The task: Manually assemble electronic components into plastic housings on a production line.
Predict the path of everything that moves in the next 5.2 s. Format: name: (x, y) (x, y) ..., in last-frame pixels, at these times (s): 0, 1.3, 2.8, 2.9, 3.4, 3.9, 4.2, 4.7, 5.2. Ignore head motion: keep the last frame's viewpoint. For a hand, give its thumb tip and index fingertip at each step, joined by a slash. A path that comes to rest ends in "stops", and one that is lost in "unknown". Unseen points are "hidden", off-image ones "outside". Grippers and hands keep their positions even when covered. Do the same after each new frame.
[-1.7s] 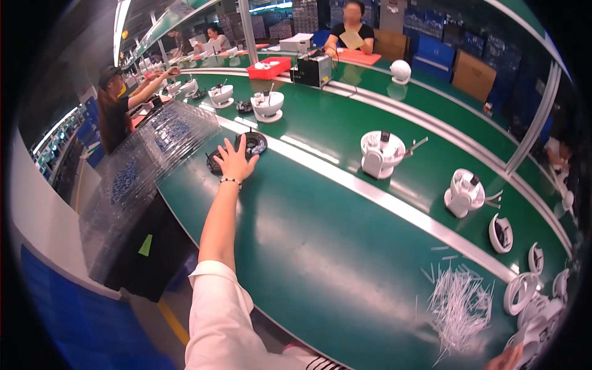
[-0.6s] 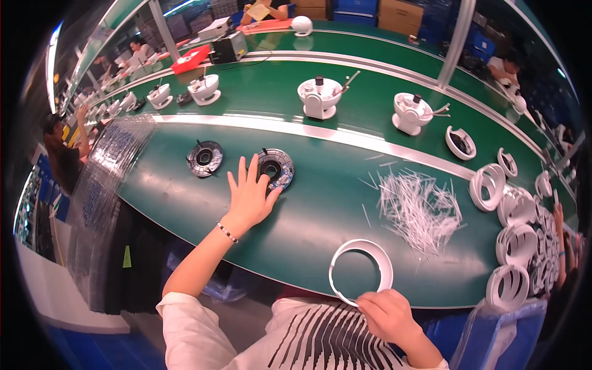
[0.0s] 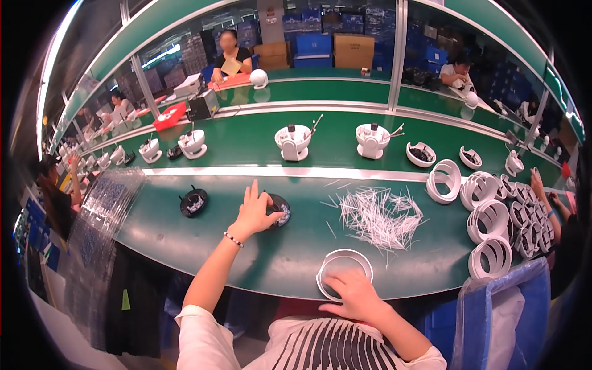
black disc with circuit board: (275, 211) (335, 206) (326, 200) (327, 198) (322, 197) (327, 209) (328, 201) (349, 142) (362, 141)
white plastic housing ring: (345, 275) (347, 205) (324, 202) (326, 200) (323, 196) (329, 211) (330, 201) (348, 143) (362, 141)
left hand: (277, 217)/(268, 200) (326, 219)/(318, 205) (300, 206)/(327, 198) (305, 205)/(330, 195) (292, 191)/(322, 194) (309, 205)/(327, 217) (307, 200)/(327, 208) (327, 143)/(322, 142) (316, 153)/(311, 147)
right hand: (324, 310)/(324, 280) (335, 233)/(365, 196) (307, 242)/(349, 191) (306, 240)/(349, 192) (324, 238)/(328, 208) (330, 234)/(340, 211) (326, 235)/(336, 213) (329, 227)/(339, 198) (337, 223)/(347, 196)

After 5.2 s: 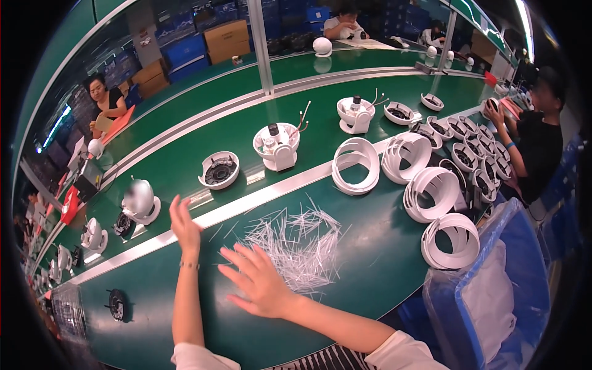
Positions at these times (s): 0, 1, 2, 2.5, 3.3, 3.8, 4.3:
black disc with circuit board: (123, 224) (123, 224) (123, 224) (123, 224) (172, 214) (237, 263) (237, 281)
white plastic housing ring: (356, 164) (356, 164) (259, 320) (245, 315) (249, 303) (264, 257) (246, 278)
left hand: (183, 204)/(179, 196) (167, 265)/(152, 253) (217, 310)/(228, 287) (154, 212)/(160, 204) (172, 211)/(159, 206) (246, 283)/(231, 248) (217, 258)/(248, 253)
right hand: (232, 295)/(222, 266) (361, 160)/(366, 162) (245, 366)/(196, 314) (251, 349)/(222, 286) (265, 338)/(231, 266) (247, 287)/(281, 225) (241, 311)/(262, 240)

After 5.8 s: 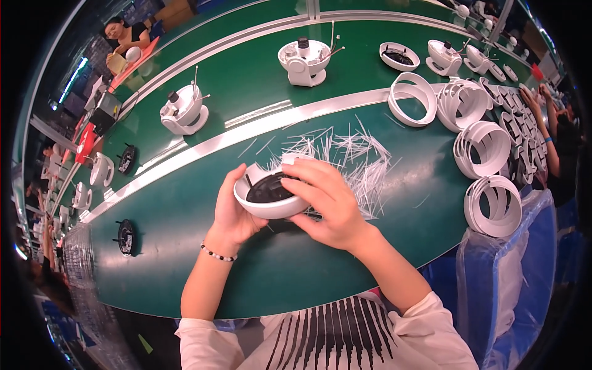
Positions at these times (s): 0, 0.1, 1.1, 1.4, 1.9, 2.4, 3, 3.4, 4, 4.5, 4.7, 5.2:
black disc with circuit board: (127, 237) (127, 237) (127, 237) (127, 237) (146, 220) (200, 214) (188, 247) (182, 257) (168, 262) (153, 264) (142, 268) (146, 183)
black disc with circuit board: (272, 190) (276, 178) (301, 68) stops
white plastic housing ring: (273, 192) (277, 180) (301, 68) stops
white plastic housing ring: (413, 98) (413, 98) (436, 112) (454, 106) (294, 266) (273, 278) (195, 245) (186, 256) (172, 261) (156, 263) (145, 268) (147, 180)
white plastic housing ring: hidden hidden hidden (429, 117) (429, 117) (429, 117) (429, 117) (429, 117) (429, 117) (429, 117) (429, 117) (389, 124)
left hand: (240, 164)/(278, 168) (240, 158)/(273, 161) (215, 124)/(207, 121) (130, 211)/(119, 209) (141, 218)/(137, 211) (200, 204)/(196, 191) (196, 236)/(202, 214) (182, 223)/(212, 215) (169, 231)/(199, 222) (162, 251)/(185, 230) (150, 253)/(176, 228) (149, 160)/(166, 152)
right hand: (293, 214)/(289, 179) (304, 203)/(305, 167) (423, 123)/(430, 126) (441, 116)/(444, 117) (301, 289)/(314, 292) (283, 304)/(267, 262) (218, 268)/(224, 191) (209, 284)/(203, 209) (199, 286)/(181, 224) (182, 280)/(176, 224) (175, 283)/(167, 229) (319, 156)/(332, 130)

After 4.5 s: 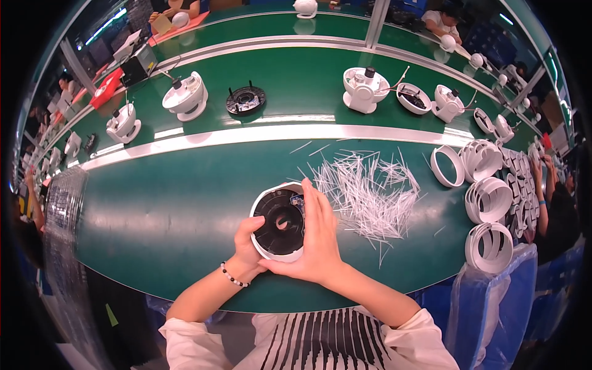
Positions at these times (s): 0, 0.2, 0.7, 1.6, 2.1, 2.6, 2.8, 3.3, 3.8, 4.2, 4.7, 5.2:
black disc with circuit board: (280, 222) (274, 219) (288, 128) (458, 107) stops
black disc with circuit board: (245, 101) (245, 101) (245, 101) (256, 107) (265, 138) (300, 165) (296, 162) (315, 195) (317, 209) (332, 207) (362, 191) (354, 199)
white plastic housing ring: (280, 223) (273, 220) (284, 128) (458, 107) stops
white plastic housing ring: (447, 166) (447, 166) (421, 165) (440, 191) (315, 257) (345, 236) (342, 240) (323, 201) (318, 215) (322, 216) (362, 191) (352, 197)
left hand: (260, 215)/(291, 198) (247, 212)/(285, 193) (257, 109)/(276, 111) (264, 92)/(258, 80) (258, 121)/(259, 115) (278, 149)/(280, 145) (267, 149)/(269, 145) (301, 176)/(319, 171) (302, 172)/(336, 176) (312, 168)/(353, 171) (367, 189)/(372, 172) (333, 171)/(356, 174)
right hand: (267, 259)/(311, 184) (259, 261)/(306, 184) (428, 165)/(443, 150) (447, 179)/(453, 173) (350, 289)/(340, 279) (348, 264)/(342, 230) (348, 278)/(335, 209) (328, 222)/(364, 149) (334, 238)/(361, 159) (342, 233)/(368, 160) (359, 223)/(391, 164) (382, 214)/(391, 189)

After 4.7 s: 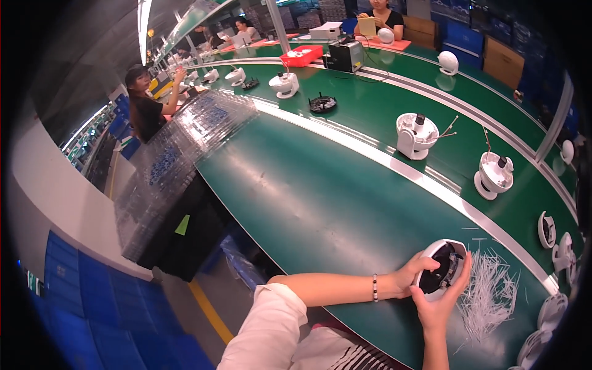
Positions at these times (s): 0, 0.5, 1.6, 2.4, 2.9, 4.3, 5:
black disc with circuit board: (438, 268) (429, 271) (364, 130) (417, 144) stops
white plastic housing ring: (440, 270) (429, 270) (362, 130) (417, 145) stops
left hand: (438, 263)/(452, 253) (425, 232)/(440, 247) (364, 129)/(369, 132) (385, 163)/(387, 165) (391, 174)/(393, 177) (382, 169)/(383, 168) (393, 186)/(394, 186)
right hand: (413, 287)/(469, 256) (434, 292)/(454, 275) (382, 294)/(391, 283) (384, 299)/(388, 295) (380, 302)/(384, 295) (376, 302)/(383, 303) unknown

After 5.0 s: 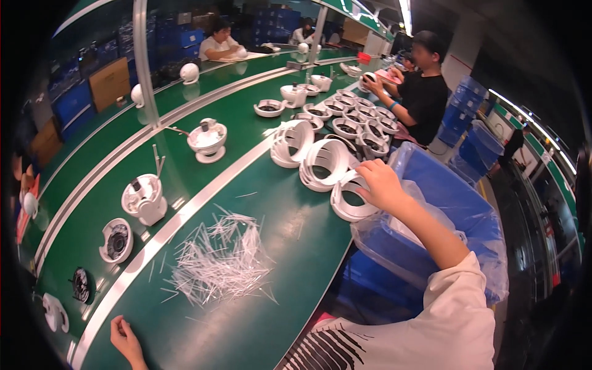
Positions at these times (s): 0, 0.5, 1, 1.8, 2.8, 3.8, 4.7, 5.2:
black disc with circuit board: (81, 284) (81, 284) (81, 284) (81, 284) (108, 272) (191, 278) (220, 284) (219, 279)
white plastic housing ring: (356, 193) (365, 175) (359, 187) (303, 282) (279, 302) (239, 266) (246, 297) (242, 289)
left hand: (121, 321)/(121, 319) (132, 323)/(131, 321) (130, 324)/(128, 321) (102, 287)/(100, 285) (119, 263)/(113, 257) (202, 272)/(199, 260) (190, 278)/(226, 261) (198, 290)/(226, 261)
right hand: (361, 187)/(360, 176) (374, 151)/(370, 148) (362, 163)/(359, 160) (295, 265)/(285, 264) (283, 280)/(266, 273) (265, 305)/(239, 222) (279, 319)/(228, 255) (275, 317)/(227, 242)

